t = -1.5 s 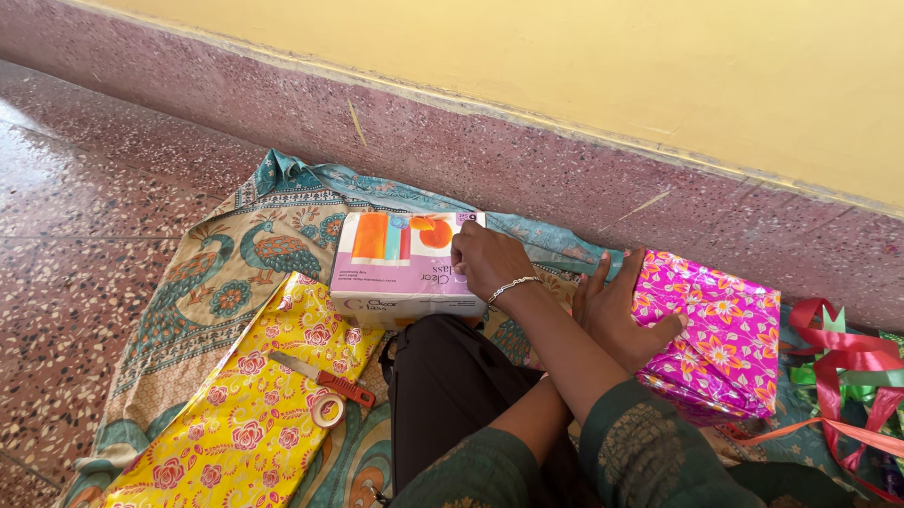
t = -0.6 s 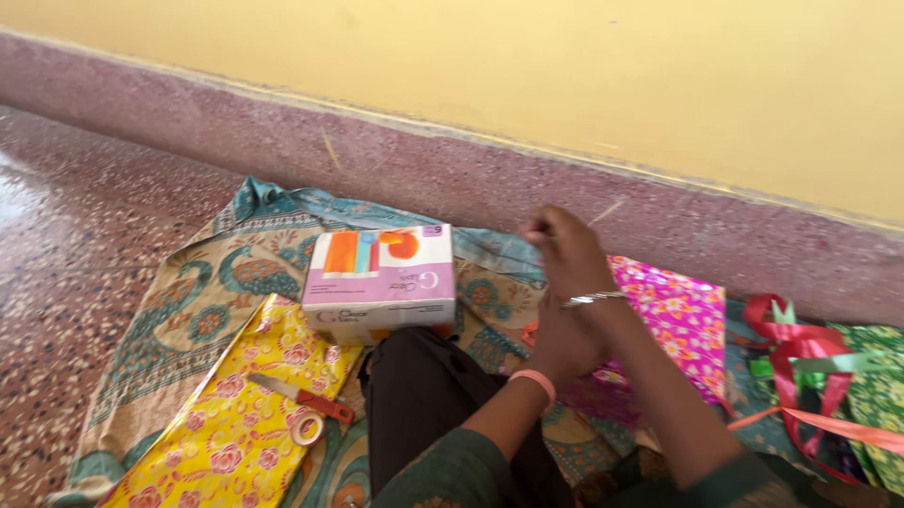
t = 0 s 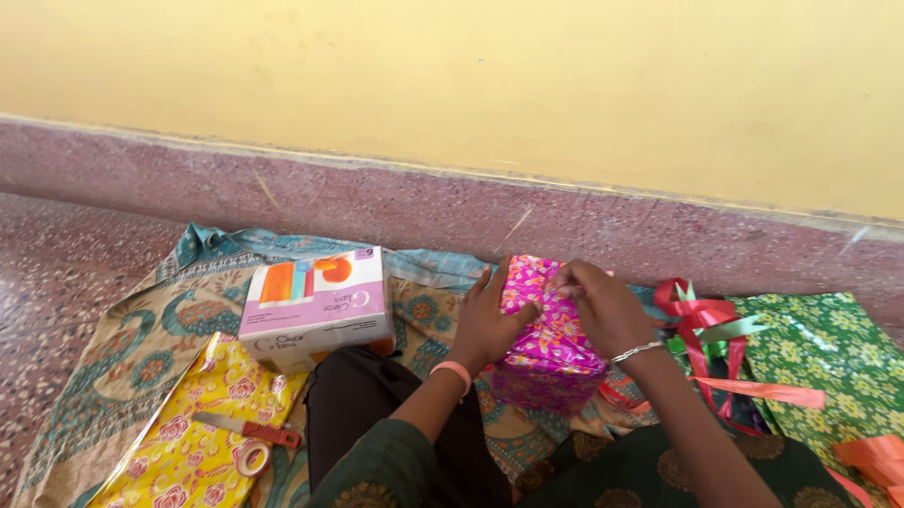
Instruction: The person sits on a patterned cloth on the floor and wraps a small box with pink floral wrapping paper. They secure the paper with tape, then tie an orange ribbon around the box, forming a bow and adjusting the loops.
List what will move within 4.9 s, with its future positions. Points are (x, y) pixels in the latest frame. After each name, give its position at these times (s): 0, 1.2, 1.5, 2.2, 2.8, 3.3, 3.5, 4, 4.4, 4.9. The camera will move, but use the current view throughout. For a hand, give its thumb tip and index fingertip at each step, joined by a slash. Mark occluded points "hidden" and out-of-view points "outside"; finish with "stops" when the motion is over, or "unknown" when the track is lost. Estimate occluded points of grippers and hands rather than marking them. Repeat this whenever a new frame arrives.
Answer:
left hand: (540, 308)/(505, 256) (529, 307)/(502, 252) (531, 306)/(502, 252) (530, 306)/(503, 252) (525, 298)/(504, 251) (516, 294)/(502, 254) (513, 290)/(502, 252) (523, 295)/(504, 253) (534, 294)/(505, 253) (529, 300)/(504, 253)
right hand: (566, 288)/(569, 283) (544, 291)/(540, 283) (538, 293)/(536, 286) (538, 295)/(535, 289) (548, 299)/(540, 296) (552, 305)/(548, 302) (552, 305)/(547, 302) (554, 307)/(551, 301) (564, 304)/(545, 300) (571, 305)/(549, 299)

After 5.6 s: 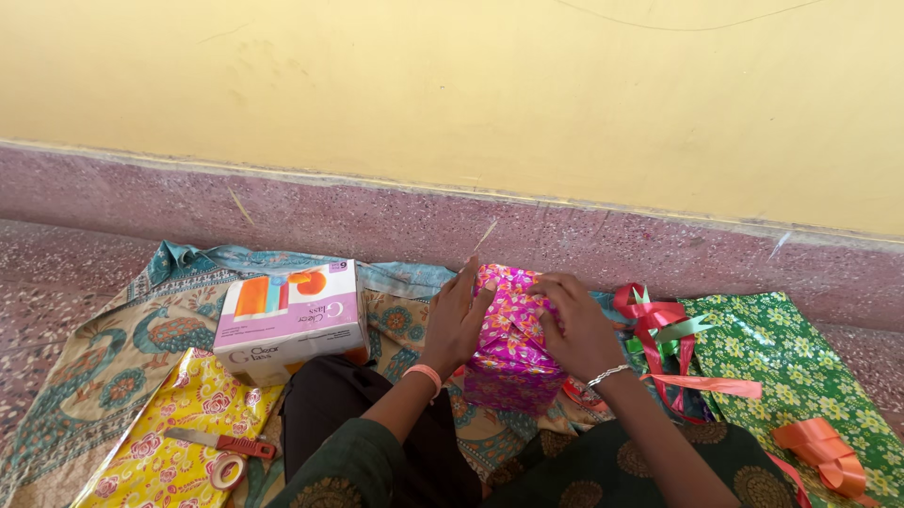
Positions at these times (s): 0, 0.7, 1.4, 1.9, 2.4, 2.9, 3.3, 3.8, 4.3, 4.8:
pink floral wrapped box: (514, 340) (514, 345) (518, 337) (528, 329) (536, 347) (531, 349) (521, 345) (530, 344) (533, 344) (524, 341)
long orange ribbon: (695, 382) (695, 382) (695, 382) (695, 382) (695, 382) (695, 382) (695, 382) (695, 382) (644, 284) (579, 267)
left hand: (491, 290)/(472, 255) (520, 308)/(509, 267) (486, 286)/(482, 275) (461, 287)/(481, 300) (458, 305)/(475, 316) (463, 285)/(472, 293) (488, 306)/(490, 319) (506, 304)/(477, 304) (506, 316)/(494, 310) (576, 291)/(574, 268)
right hand: (541, 308)/(534, 291) (526, 323)/(532, 285) (575, 308)/(565, 318) (544, 307)/(601, 257) (601, 319)/(607, 317) (581, 333)/(586, 338) (587, 333)/(574, 353) (591, 321)/(575, 323) (651, 291)/(646, 280) (588, 268)/(574, 254)

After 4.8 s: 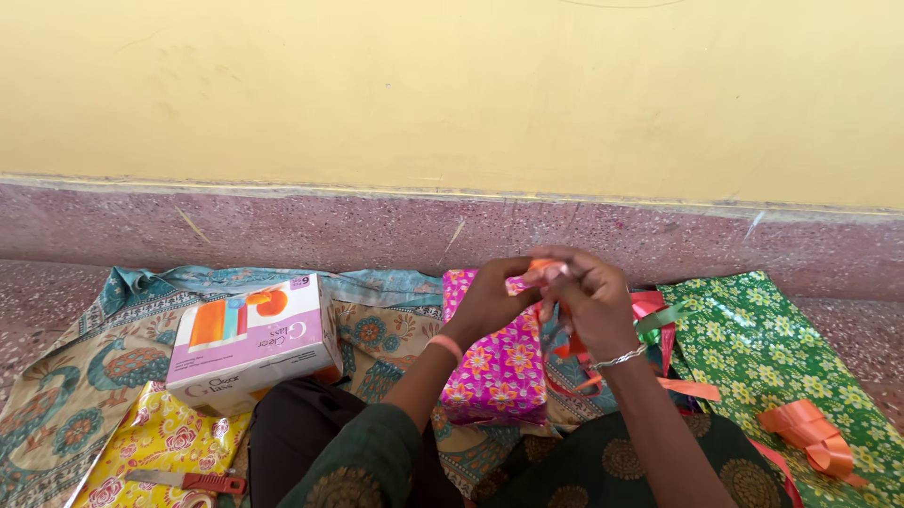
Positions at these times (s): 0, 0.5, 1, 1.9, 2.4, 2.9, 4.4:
long orange ribbon: (544, 268) (596, 239) (562, 276) (496, 322) (487, 317) (495, 315) (504, 316)
left hand: (546, 291)/(543, 267) (530, 224)/(534, 247) (566, 260)/(553, 271) (423, 311)/(418, 320) (429, 312)/(428, 291) (488, 323)/(477, 286) (467, 316)/(458, 317)
right hand: (553, 269)/(539, 254) (664, 266)/(664, 243) (572, 264)/(567, 261) (579, 319)/(597, 327) (531, 325)/(540, 295) (514, 328)/(541, 297) (561, 317)/(557, 320)

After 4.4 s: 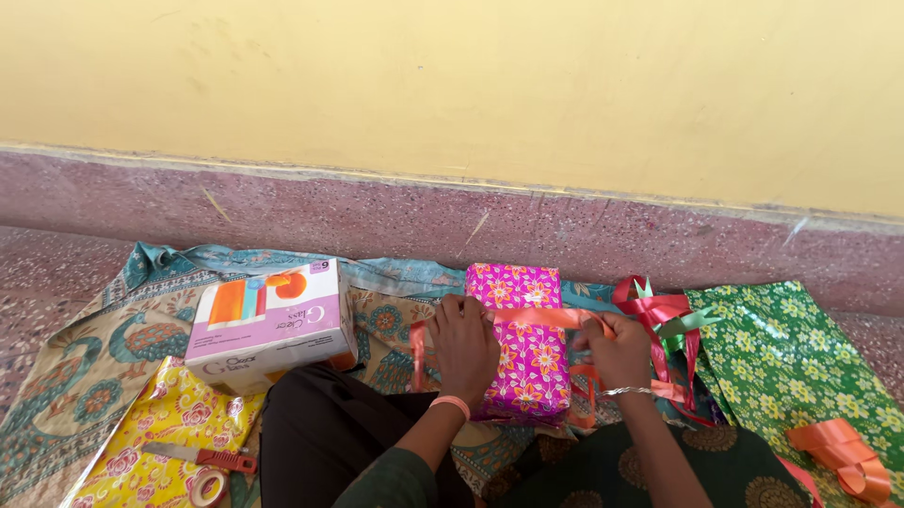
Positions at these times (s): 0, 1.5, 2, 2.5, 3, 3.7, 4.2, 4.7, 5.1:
long orange ribbon: (534, 317) (517, 315) (530, 328) (509, 317) (510, 326) (507, 325) (533, 330) stops
left hand: (489, 314)/(479, 314) (478, 310)/(468, 313) (470, 322)/(465, 322) (469, 313)/(467, 316) (462, 333)/(459, 333) (451, 328)/(453, 301) (520, 319)/(492, 282) (510, 317)/(467, 283) (507, 318)/(462, 294)
right hand: (585, 320)/(581, 323) (549, 339)/(563, 322) (607, 331)/(599, 336) (544, 336)/(544, 299) (524, 336)/(574, 300) (522, 338)/(573, 305) (519, 333)/(572, 303) (554, 327)/(568, 331) (556, 327)/(564, 344)

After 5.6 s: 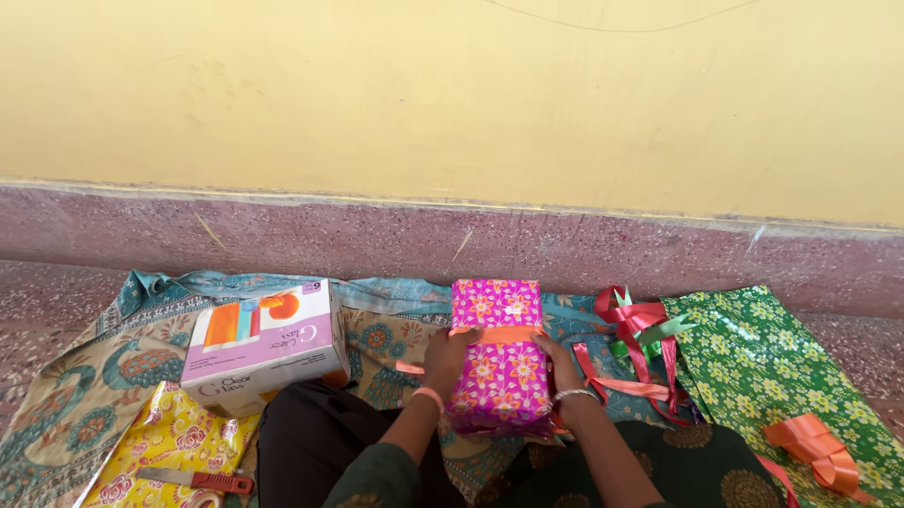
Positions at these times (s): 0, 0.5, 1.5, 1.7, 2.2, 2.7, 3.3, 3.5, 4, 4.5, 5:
pink floral wrapped box: (499, 356) (495, 337) (500, 365) (509, 368) (509, 368) (509, 368) (510, 369) (505, 371) (514, 332) (506, 383) (506, 385)
long orange ribbon: (501, 334) (495, 322) (503, 342) (511, 343) (524, 347) (509, 348) (516, 348) (510, 341) (508, 320) (505, 383) (506, 386)
left hand: (476, 329)/(465, 334) (453, 315)/(460, 317) (469, 332)/(460, 336) (468, 332)/(462, 341) (470, 328)/(462, 340) (458, 339)/(455, 343) (479, 328)/(460, 357) (488, 337)/(463, 360) (436, 295)/(482, 316) (420, 310)/(475, 320) (438, 305)/(480, 314)
right hand: (536, 337)/(521, 347) (541, 339)/(539, 333) (549, 360)/(564, 337) (562, 369)/(591, 335) (597, 348)/(597, 368) (566, 365)/(565, 376) (560, 369)/(543, 394) (551, 359)/(535, 378) (556, 318)/(548, 315) (561, 363)/(545, 348) (570, 374)/(542, 354)

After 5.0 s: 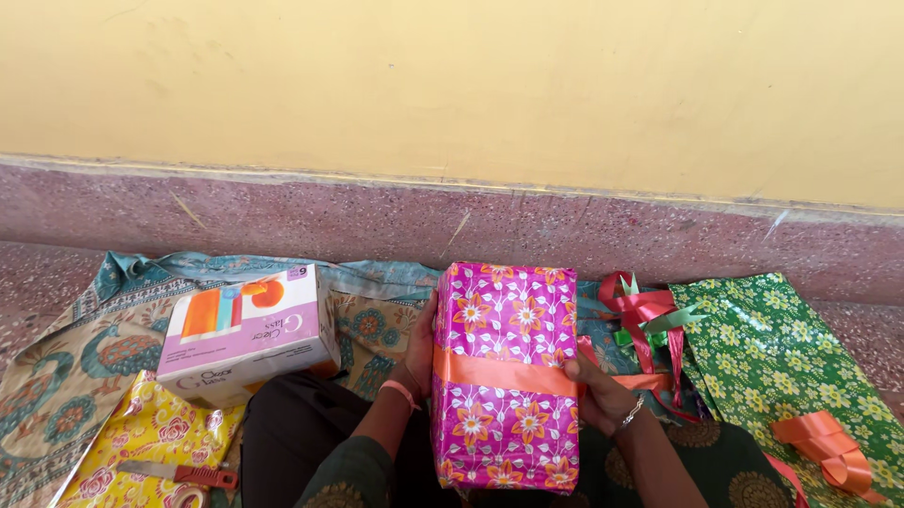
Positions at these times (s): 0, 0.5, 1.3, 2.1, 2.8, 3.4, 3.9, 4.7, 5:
pink floral wrapped box: (506, 375) (497, 354) (484, 344) (505, 354) stops
long orange ribbon: (506, 374) (496, 345) (508, 340) (504, 352) (516, 351) (500, 343) (501, 353) (498, 344) (496, 342)
left hand: (435, 290)/(479, 299) (448, 291)/(476, 300) (501, 312)/(469, 256) (487, 320)/(477, 277) (496, 317)/(485, 284) (486, 320)/(483, 281) (483, 328)/(489, 296) (478, 326)/(483, 312) (477, 328)/(481, 303)
right hand: (573, 363)/(544, 341) (539, 337)/(543, 325) (549, 352)/(538, 341) (562, 348)/(572, 345) (540, 308)/(550, 303) (501, 322)/(502, 302) (519, 321)/(514, 304) (525, 332)/(518, 317) (514, 328)/(513, 318)

